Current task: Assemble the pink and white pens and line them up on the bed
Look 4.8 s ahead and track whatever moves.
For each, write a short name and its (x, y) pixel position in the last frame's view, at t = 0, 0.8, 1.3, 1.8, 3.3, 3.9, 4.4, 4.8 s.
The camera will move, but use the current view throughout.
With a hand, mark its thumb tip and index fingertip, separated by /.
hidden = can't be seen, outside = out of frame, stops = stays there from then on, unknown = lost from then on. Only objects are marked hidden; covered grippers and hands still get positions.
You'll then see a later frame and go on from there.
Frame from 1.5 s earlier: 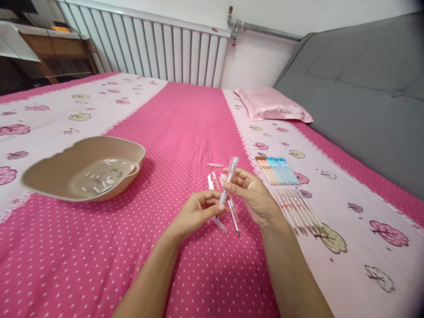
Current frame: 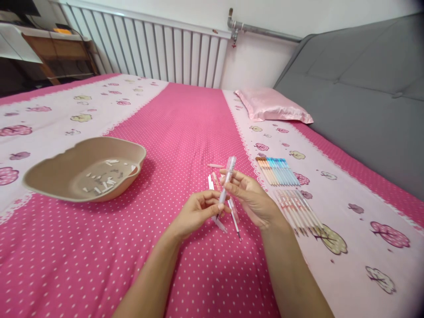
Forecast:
pale pink and white pen: (226, 185) (225, 185) (226, 186) (224, 185) (222, 187) (220, 187) (214, 184) (205, 180)
left hand: (227, 207)/(228, 204) (226, 206)/(228, 204) (228, 208)/(228, 204) (225, 203)/(229, 202) (223, 198)/(227, 202) (224, 201)/(222, 203) (222, 197)/(216, 194) (217, 191)/(206, 189)
right hand: (223, 184)/(221, 171) (224, 184)/(222, 169) (222, 185)/(222, 171) (225, 183)/(219, 167) (221, 187)/(221, 175) (219, 190)/(219, 177) (218, 187)/(217, 174) (212, 198)/(212, 184)

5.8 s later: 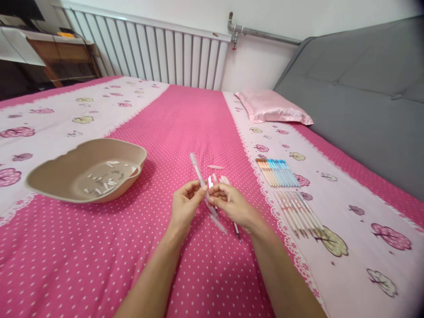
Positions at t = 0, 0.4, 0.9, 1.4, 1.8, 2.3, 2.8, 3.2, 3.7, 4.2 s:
pale pink and white pen: (201, 179) (201, 179) (197, 181) (195, 180) (193, 180) (198, 178) (187, 175) (189, 178) (201, 181) (207, 184)
left hand: (211, 187)/(208, 183) (210, 186)/(210, 182) (206, 183)/(206, 179) (201, 181)/(204, 174) (198, 180)/(201, 173) (204, 182)/(207, 175) (197, 179)/(199, 175) (200, 181)/(201, 177) (206, 185)/(212, 181) (213, 190)/(217, 190)
right hand: (206, 198)/(207, 196) (208, 199)/(208, 195) (207, 199)/(211, 193) (211, 206)/(207, 196) (217, 204)/(209, 192) (217, 202)/(211, 187) (215, 193)/(212, 178) (218, 193)/(213, 179) (217, 184)/(216, 177) (210, 194)/(209, 186)

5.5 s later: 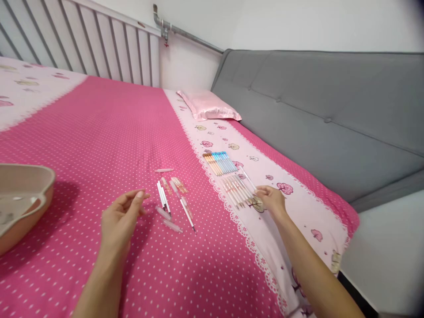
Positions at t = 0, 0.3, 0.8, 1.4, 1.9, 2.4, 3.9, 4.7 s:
translucent pink pen cap: (164, 170) (164, 170) (164, 170) (164, 170) (164, 170) (164, 170) (184, 192) hidden
left hand: (145, 192)/(144, 191) (145, 193)/(144, 192) (145, 193)/(144, 191) (145, 193)/(145, 191) (144, 193)/(143, 193) (144, 203)/(143, 201) (168, 209)/(172, 198) (171, 212)/(167, 204)
right hand: (258, 192)/(257, 190) (258, 194)/(257, 192) (256, 195)/(256, 193) (257, 194)/(255, 194) (253, 186)/(251, 183) (185, 177)/(180, 172) (181, 194)/(181, 183) (174, 196)/(170, 185)

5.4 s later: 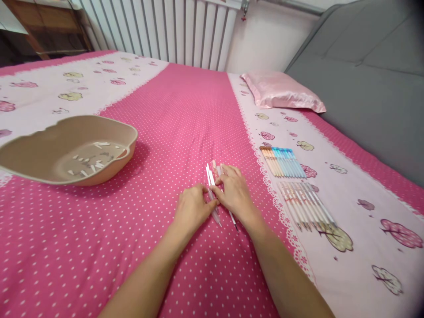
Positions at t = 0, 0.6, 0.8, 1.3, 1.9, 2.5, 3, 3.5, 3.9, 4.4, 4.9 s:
translucent pen grip section: (211, 196) (214, 195) (210, 189) (197, 176) (208, 177) (219, 182) (219, 181) (216, 179) (214, 178) (204, 174) (194, 171)
white pen refill: (212, 178) (212, 178) (212, 178) (212, 178) (235, 159) (245, 150) (240, 152) (227, 158) (218, 169) (207, 165) (195, 161)
left hand: (215, 200)/(209, 197) (217, 199)/(213, 193) (215, 189)/(209, 184) (204, 171)/(195, 167) (212, 178)/(209, 171) (222, 185)/(223, 178) (222, 185)/(223, 178) (219, 183)/(220, 173) (218, 182)/(219, 172) (209, 175)/(208, 168) (199, 171)/(198, 165)
right hand: (211, 184)/(215, 186) (236, 174)/(230, 173) (227, 176)/(225, 177) (211, 189)/(217, 196) (233, 162)/(229, 170) (239, 157)/(237, 156) (234, 160)/(233, 156) (223, 166)/(222, 166) (226, 171)/(224, 151) (229, 168)/(223, 146) (215, 198)/(220, 206)

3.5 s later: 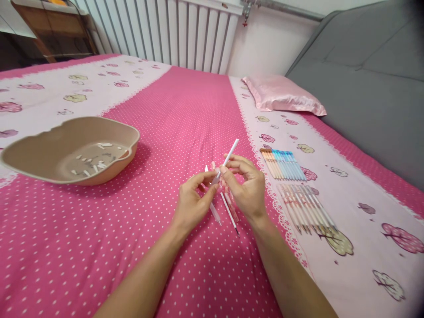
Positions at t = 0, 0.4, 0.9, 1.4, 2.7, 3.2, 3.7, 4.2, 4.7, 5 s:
translucent pen grip section: (215, 180) (214, 179) (204, 175) (194, 171) (204, 176) (204, 176) (203, 174) stops
white pen refill: (227, 160) (217, 170) (207, 166) (195, 163) (207, 168) (207, 168) (202, 166) (201, 165) stops
left hand: (219, 184)/(219, 175) (218, 183)/(218, 174) (208, 176)/(208, 169) (199, 172)/(198, 167) (207, 177)/(208, 172) (209, 177)/(208, 172) (208, 176)/(206, 169) (206, 175)/(205, 168) (207, 175)/(205, 169) (203, 175)/(203, 170)
right hand: (223, 168)/(221, 167) (226, 173)/(224, 153) (229, 170)/(223, 148) (215, 199)/(220, 207) (241, 170)/(248, 168) (237, 180)/(238, 176) (239, 188)/(235, 191) (230, 181)/(226, 179) (221, 186)/(222, 181) (224, 186)/(224, 181)

